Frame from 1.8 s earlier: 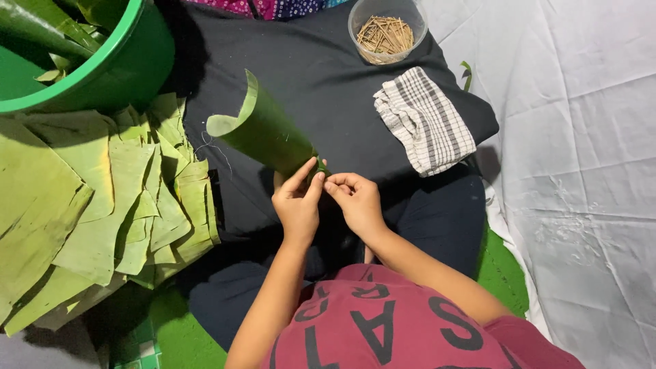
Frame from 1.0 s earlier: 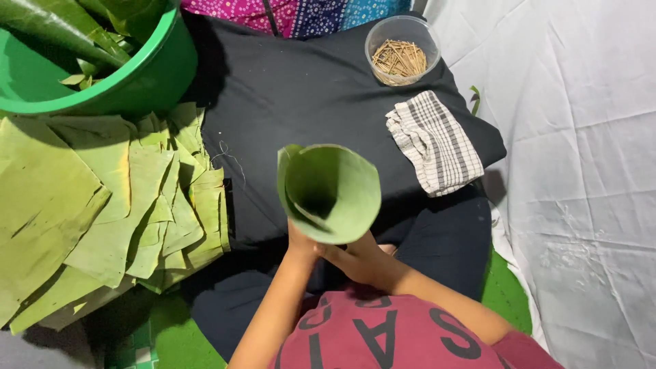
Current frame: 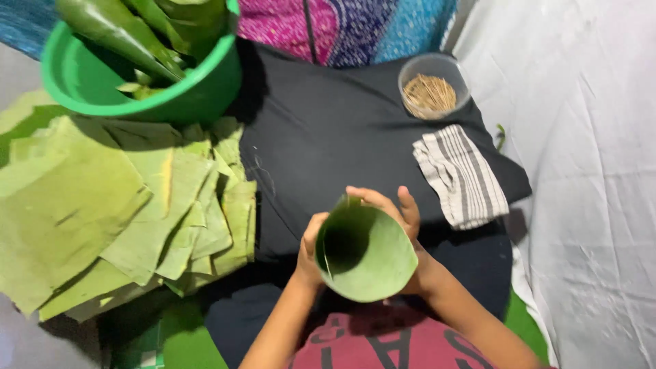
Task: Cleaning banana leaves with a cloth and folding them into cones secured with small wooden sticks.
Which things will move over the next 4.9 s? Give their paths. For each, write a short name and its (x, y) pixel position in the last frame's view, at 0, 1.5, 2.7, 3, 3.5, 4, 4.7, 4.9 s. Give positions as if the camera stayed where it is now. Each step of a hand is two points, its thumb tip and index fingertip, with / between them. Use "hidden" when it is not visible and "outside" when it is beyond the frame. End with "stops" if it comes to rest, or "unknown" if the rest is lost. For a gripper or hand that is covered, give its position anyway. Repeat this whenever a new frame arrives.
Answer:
large banana leaf cone: (364, 249) outside stops
rectangular banana leaf with yellow spot: hidden hidden hidden hidden hidden (185, 215) (185, 221) (195, 228)
bunch of flat banana leaves: (92, 205) (92, 205) (92, 205) (97, 214) (96, 206) (97, 171) (82, 192) (99, 203)
left hand: (349, 245)/(340, 225) (208, 27)/outside (221, 172)/(200, 131) (192, 241)/(162, 196) (162, 245)/(135, 202) (97, 188)/(83, 170) (152, 226)/(131, 202) (157, 267)/(147, 249)
right hand: (359, 279)/(376, 203) (225, 27)/outside (219, 137)/(207, 93) (223, 200)/(183, 189) (199, 150)/(185, 148) (185, 250)/(151, 221) (200, 222)/(177, 223) (229, 212)/(203, 215)

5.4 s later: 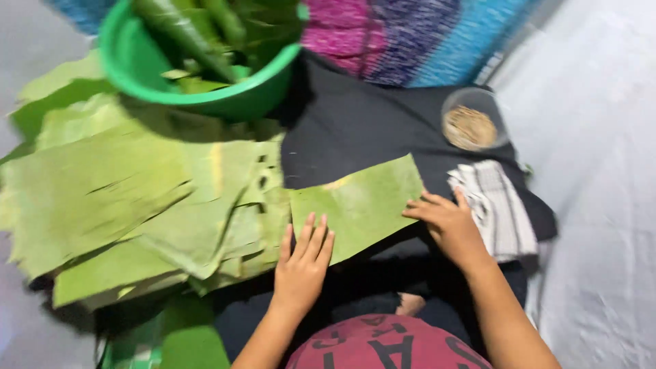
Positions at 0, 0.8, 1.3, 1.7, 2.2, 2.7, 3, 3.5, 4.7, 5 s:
rectangular banana leaf with yellow spot: (359, 207) (395, 209) (416, 205) (415, 203) (409, 206) (418, 204) (415, 206) (408, 208) (404, 210) (413, 202)
white checked cloth: (494, 209) (517, 205) (369, 220) (380, 207) (476, 202) (375, 217) (394, 209) (470, 197) (459, 200) (391, 226)
left hand: (325, 255)/(328, 229) (354, 239)/(349, 207) (338, 226)/(339, 215) (338, 220)/(340, 206) (339, 224)/(344, 204) (338, 225)/(319, 181) (336, 223)/(325, 183) (339, 225)/(345, 202) (337, 227)/(342, 199) (339, 227)/(340, 206)
right hand: (423, 225)/(407, 214) (527, 199)/(532, 191) (388, 225)/(402, 195) (363, 209)/(353, 187) (447, 197)/(447, 173) (349, 222)/(343, 191) (377, 210)/(374, 185) (438, 196)/(443, 170) (427, 201)/(427, 175) (362, 242)/(353, 214)

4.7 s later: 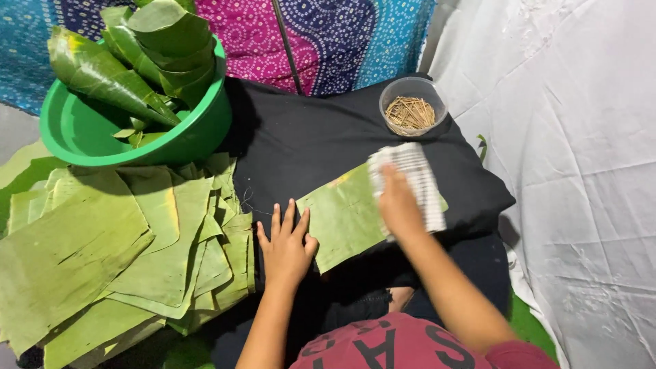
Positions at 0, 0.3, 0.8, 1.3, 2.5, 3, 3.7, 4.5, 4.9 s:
white checked cloth: (408, 189) (351, 227) (437, 206) (497, 199) (472, 189) (350, 230) (420, 194) (379, 210) (404, 199)
left hand: (306, 238)/(308, 210) (310, 238)/(308, 217) (314, 235)/(325, 224) (318, 260)/(341, 242) (328, 234)/(318, 209) (311, 234)/(297, 210) (306, 235)/(298, 208) (310, 241)/(297, 205) (310, 241)/(306, 208)
right hand: (388, 196)/(382, 171) (331, 247)/(316, 222) (418, 249)/(412, 196) (505, 218)/(521, 179) (477, 192)/(489, 179) (333, 228)/(327, 205) (408, 179)/(405, 152) (370, 191)/(364, 166) (383, 187)/(383, 156)

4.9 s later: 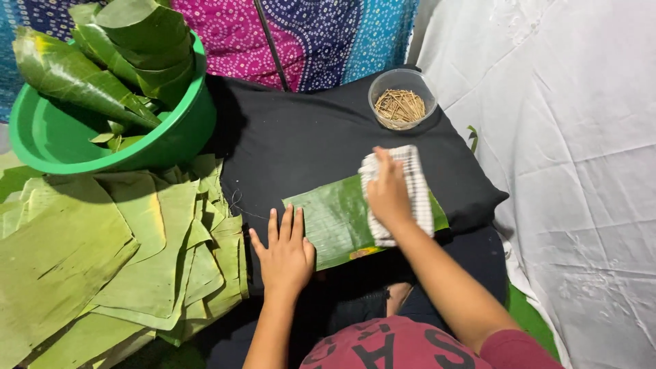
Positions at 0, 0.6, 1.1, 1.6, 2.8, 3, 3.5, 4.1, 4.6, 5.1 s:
rectangular banana leaf with yellow spot: (359, 213) (364, 210) (359, 211) (357, 207) (362, 211) (357, 209) (358, 238) (342, 199) (327, 212) (314, 225)
white checked cloth: (398, 195) (366, 215) (377, 211) (385, 217) (461, 197) (447, 204) stops
left hand: (304, 242)/(299, 209) (302, 239)/(290, 204) (304, 240)/(304, 210) (303, 234)/(299, 209) (316, 244)/(315, 215) (327, 283)/(328, 238) (283, 274)/(292, 259) (274, 210)/(271, 207) (308, 245)/(277, 212) (277, 264)/(280, 229)
right hand: (376, 183)/(375, 151) (353, 201)/(343, 177) (359, 199)/(358, 171) (362, 222)/(358, 196) (416, 196)/(417, 169) (413, 253)/(391, 206) (434, 212)/(424, 202) (308, 251)/(309, 210) (307, 228)/(299, 213) (333, 225)/(323, 220)

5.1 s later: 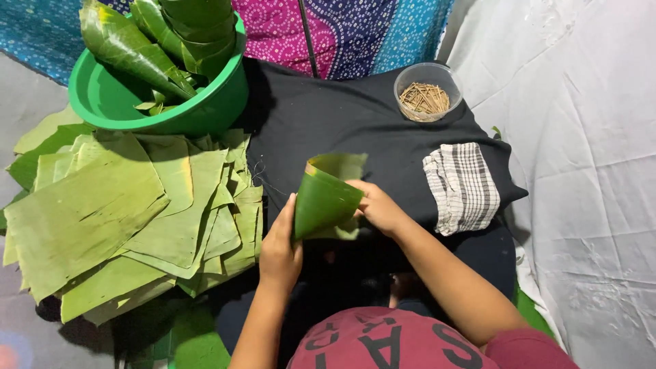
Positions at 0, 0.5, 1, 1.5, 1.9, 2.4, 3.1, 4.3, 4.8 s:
rectangular banana leaf with yellow spot: (328, 200) (344, 232) (345, 246) (331, 202) (346, 206) (350, 230) (342, 211) (348, 197) (351, 220)
left hand: (291, 232)/(298, 196) (314, 242)/(306, 216) (325, 248)/(320, 218) (315, 220)/(315, 198) (324, 233)/(310, 200) (351, 272)/(343, 221) (352, 276)/(316, 212) (329, 237)/(324, 206) (327, 250)/(332, 232)
right hand: (346, 204)/(337, 199) (350, 222)/(357, 228) (345, 218)/(345, 221) (347, 219)/(364, 191) (351, 209)/(355, 192) (342, 247)/(334, 225) (370, 186)/(360, 179) (372, 232)/(384, 192) (370, 258)/(364, 237)

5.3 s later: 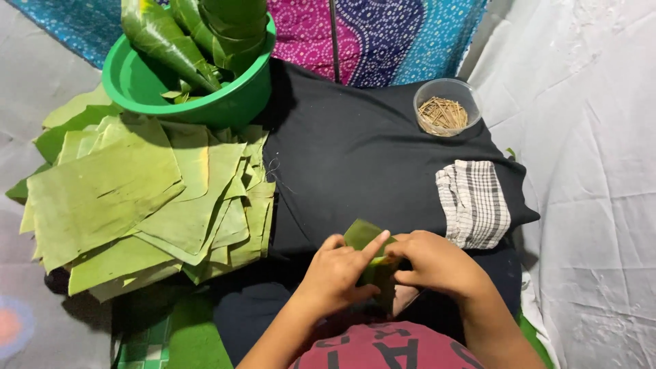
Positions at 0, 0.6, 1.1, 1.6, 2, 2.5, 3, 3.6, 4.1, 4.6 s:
rectangular banana leaf with yellow spot: (374, 258) (381, 207) (394, 147) (386, 152) (363, 165) (340, 187) (335, 204) (337, 204) (343, 206) (346, 208)
left hand: (374, 288)/(386, 233) (380, 225)/(390, 216) (394, 159)/(403, 154) (394, 164)/(393, 157) (371, 176)/(366, 168) (351, 196)/(345, 188) (357, 217)/(358, 209) (351, 213)/(348, 201) (353, 213)/(348, 202) (348, 210)/(347, 198)
right hand: (400, 275)/(392, 264) (407, 230)/(408, 215) (438, 120)/(432, 117) (422, 123)/(419, 121) (424, 111)/(421, 109) (382, 195)/(371, 187) (378, 214)/(387, 208) (377, 212)/(377, 206) (375, 211)/(395, 225) (372, 213)/(402, 219)

